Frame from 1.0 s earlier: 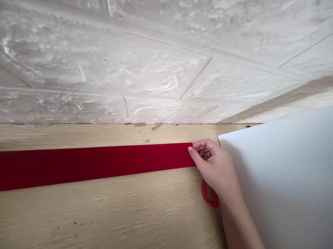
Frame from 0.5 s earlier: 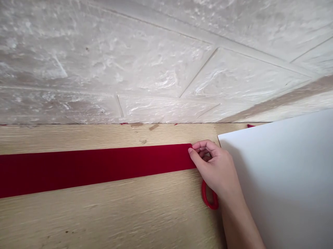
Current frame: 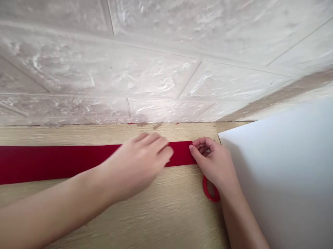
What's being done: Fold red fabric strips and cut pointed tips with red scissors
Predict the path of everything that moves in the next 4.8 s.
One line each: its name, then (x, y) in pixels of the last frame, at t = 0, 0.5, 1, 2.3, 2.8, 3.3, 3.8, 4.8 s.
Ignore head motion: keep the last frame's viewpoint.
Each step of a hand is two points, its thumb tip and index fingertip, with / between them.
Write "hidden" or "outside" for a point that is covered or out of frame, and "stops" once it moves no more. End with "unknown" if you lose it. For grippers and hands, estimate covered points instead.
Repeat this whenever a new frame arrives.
red fabric strip: (88, 158) (113, 160) (110, 159) (121, 157) (123, 156) (121, 156) (119, 157) (118, 156)
right hand: (191, 145)/(192, 147) (195, 147)/(197, 147) (194, 146)/(195, 147) (205, 145)/(201, 147) (209, 146)/(204, 147) (204, 148)/(203, 145) (204, 148)/(204, 148) (203, 149)/(206, 146)

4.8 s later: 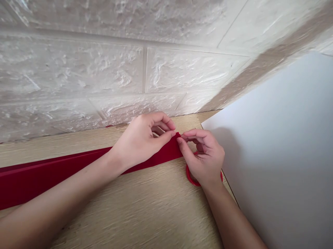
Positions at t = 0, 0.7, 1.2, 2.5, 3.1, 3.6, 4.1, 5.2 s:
right hand: (180, 139)/(182, 136) (181, 137)/(181, 139) (180, 138)/(180, 137) (180, 138)/(183, 136) (178, 138)/(185, 133) (177, 139)/(185, 134) (178, 140)/(179, 143) (178, 139)/(191, 147)

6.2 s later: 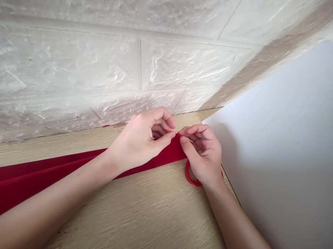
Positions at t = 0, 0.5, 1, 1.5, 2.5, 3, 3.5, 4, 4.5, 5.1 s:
red fabric strip: (83, 158) (82, 159) (85, 159) (84, 160) (86, 159) (84, 159) (96, 154) (97, 156) (97, 154) (99, 154)
left hand: (175, 135)/(174, 131) (174, 137)/(175, 133) (173, 137)/(175, 135) (170, 129)/(167, 130) (165, 132)/(160, 134) (165, 129)/(158, 131) (167, 129)/(156, 133) (169, 135)/(171, 136) (170, 140)/(168, 138) (168, 137)/(162, 146)
right hand: (180, 137)/(187, 135) (174, 137)/(178, 138) (176, 137)/(178, 138) (176, 137)/(176, 133) (173, 134)/(170, 138) (175, 133)/(185, 150) (175, 135)/(177, 146) (173, 135)/(178, 148) (172, 136)/(179, 149) (176, 135)/(183, 150)

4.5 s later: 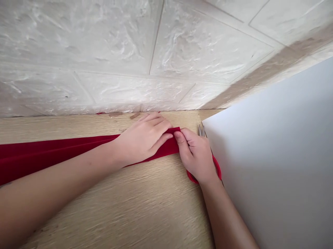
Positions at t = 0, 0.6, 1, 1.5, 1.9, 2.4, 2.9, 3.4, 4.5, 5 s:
red fabric strip: (88, 144) (91, 143) (90, 145) (89, 145) (89, 145) (87, 146) (81, 146) (79, 147) (41, 143) (68, 149)
red-handled scissors: (214, 160) (214, 160) (214, 160) (214, 160) (214, 160) (202, 155) (208, 167) (221, 168) (212, 167) (212, 167)
left hand: (172, 135)/(169, 133) (170, 132)/(162, 141) (171, 131)/(162, 136) (174, 130)/(164, 134) (171, 129)/(163, 132) (171, 129)/(163, 130) (170, 123)/(164, 133) (170, 122)/(165, 130) (173, 126)/(159, 138) (182, 188)/(181, 145)
right hand: (175, 131)/(181, 146) (179, 130)/(185, 147) (179, 130)/(175, 136) (182, 133)/(184, 147) (178, 137)/(188, 152) (201, 149)/(207, 159) (203, 166)/(214, 160) (218, 167)/(215, 159) (177, 140)/(176, 151) (174, 146)/(172, 155)

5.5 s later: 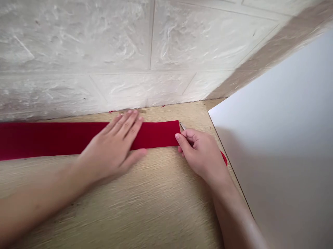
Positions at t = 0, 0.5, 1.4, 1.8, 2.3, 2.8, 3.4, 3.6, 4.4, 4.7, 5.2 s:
red fabric strip: (83, 136) (66, 134) (109, 165) (107, 176) (97, 147) (91, 149) (86, 151) (83, 153) (78, 157) (74, 158) (63, 156)
red-handled scissors: (222, 156) (222, 156) (222, 156) (222, 156) (222, 156) (222, 156) (222, 156) (222, 156) (203, 152) (211, 162) (193, 174)
left hand: (147, 152)/(144, 119) (126, 136)/(133, 120) (119, 144)/(117, 143) (169, 128)/(166, 132) (168, 129)/(167, 133) (168, 128)/(165, 133) (168, 127)/(163, 132) (166, 126)/(161, 131) (165, 127)/(161, 127) (162, 122)/(160, 125) (162, 115)/(160, 118)
right hand: (177, 135)/(181, 149) (177, 136)/(181, 151) (175, 142)/(183, 154) (177, 138)/(181, 152) (178, 135)/(173, 140) (177, 130)/(172, 133) (176, 128)/(169, 129) (176, 128)/(170, 129) (197, 163)/(206, 162) (202, 167)/(206, 168) unknown

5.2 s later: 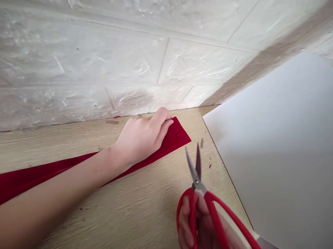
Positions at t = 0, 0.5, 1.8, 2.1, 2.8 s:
red fabric strip: (78, 160) (112, 179) (103, 173) stops
red-handled scissors: (195, 171) (175, 188) (170, 176) stops
left hand: (167, 121)/(163, 123) (168, 117)/(163, 123) (164, 108)/(160, 119) stops

